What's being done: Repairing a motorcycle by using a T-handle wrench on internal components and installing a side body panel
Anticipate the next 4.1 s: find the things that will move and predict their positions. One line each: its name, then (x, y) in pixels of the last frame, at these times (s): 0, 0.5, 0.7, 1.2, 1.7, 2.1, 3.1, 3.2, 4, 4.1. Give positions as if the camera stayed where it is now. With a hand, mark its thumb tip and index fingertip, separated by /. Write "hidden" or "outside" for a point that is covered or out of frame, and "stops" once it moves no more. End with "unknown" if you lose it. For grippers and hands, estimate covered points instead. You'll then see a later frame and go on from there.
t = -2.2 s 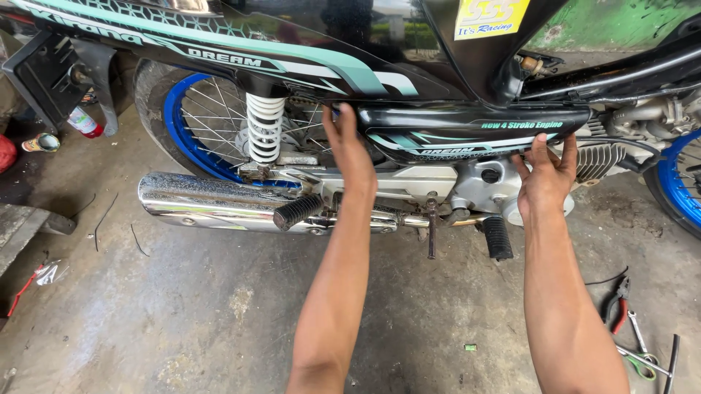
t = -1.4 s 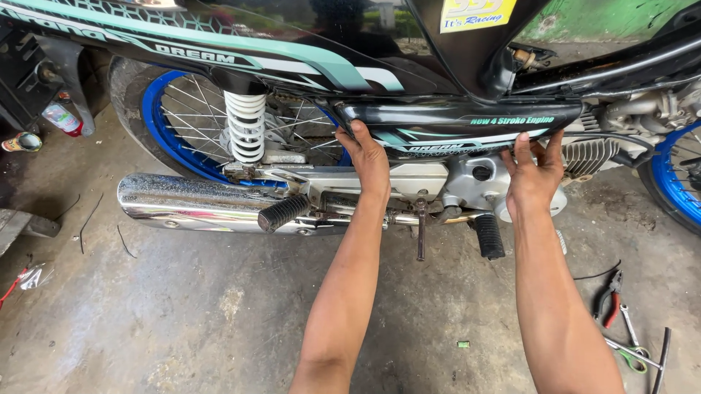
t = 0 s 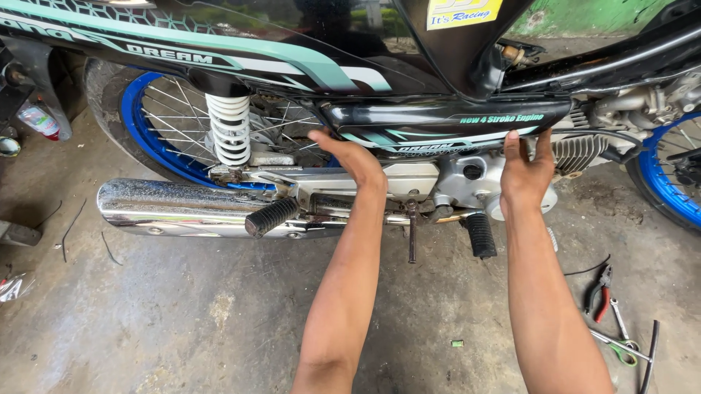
left hand: (312, 125)/(326, 115) (311, 118)/(315, 111) (312, 118)/(311, 109) (319, 120)/(317, 107) (322, 125)/(322, 114) (323, 130)/(322, 116) (323, 124)/(318, 110) (324, 120)/(319, 114) (479, 145)/(496, 82) (479, 143)/(496, 86)

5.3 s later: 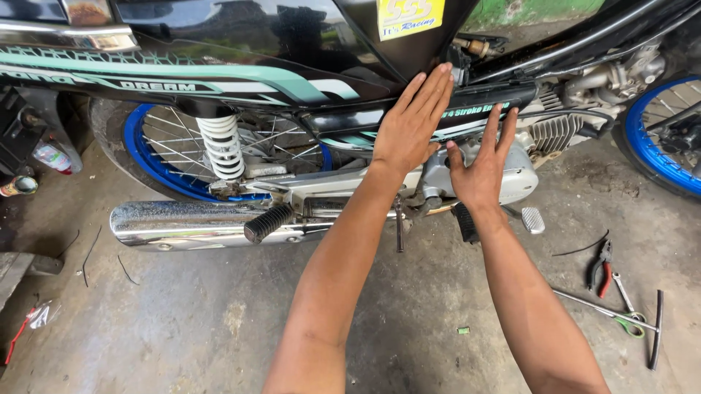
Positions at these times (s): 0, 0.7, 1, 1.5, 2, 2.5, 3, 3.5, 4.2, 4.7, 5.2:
black motorcycle side panel with teal stripes: (418, 120) (406, 118) (409, 124) (407, 121) (413, 119) (413, 118) (415, 119) (437, 125) stops
left hand: (438, 140)/(448, 73) (378, 143)/(349, 111) (369, 148)/(314, 130) (367, 145)/(304, 132) (368, 141)/(322, 133) (366, 141)/(328, 136) (392, 141)/(385, 150) (534, 208)/(533, 208) (561, 360)/(554, 348) (583, 340)/(573, 320) (591, 333)/(583, 311)
right hand: (450, 145)/(499, 108) (477, 150)/(495, 132) (439, 152)/(477, 120) (430, 158)/(477, 117) (421, 165)/(466, 123) (424, 169)/(467, 123) (445, 165)/(481, 131) (548, 203)/(582, 180) (654, 352)/(677, 344) (676, 368)/(699, 370) (647, 338)/(663, 336)

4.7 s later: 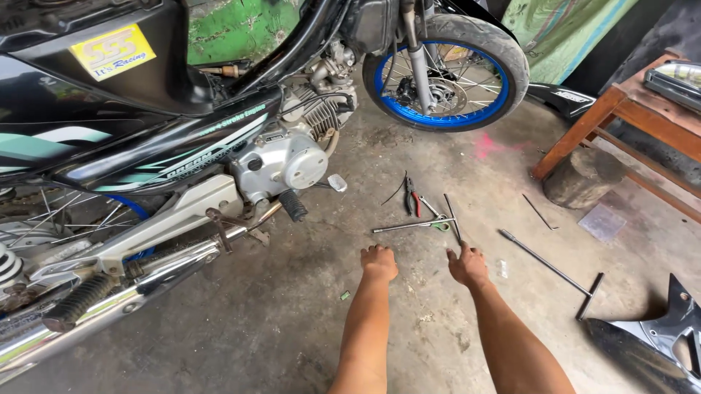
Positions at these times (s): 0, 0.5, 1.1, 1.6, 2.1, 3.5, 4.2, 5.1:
left hand: (394, 264)/(386, 254) (396, 257)/(388, 244) (396, 265)/(390, 243) (401, 283)/(394, 257) (402, 290)/(395, 263) (437, 301)/(434, 276) (423, 296)/(419, 271) (427, 285)/(420, 258)
right hand: (448, 250)/(461, 243) (428, 240)/(438, 233) (437, 248)/(447, 241) (438, 267)/(450, 258) (438, 273)/(449, 265) (463, 297)/(475, 284) (452, 290)/(464, 278) (455, 278)/(469, 269)

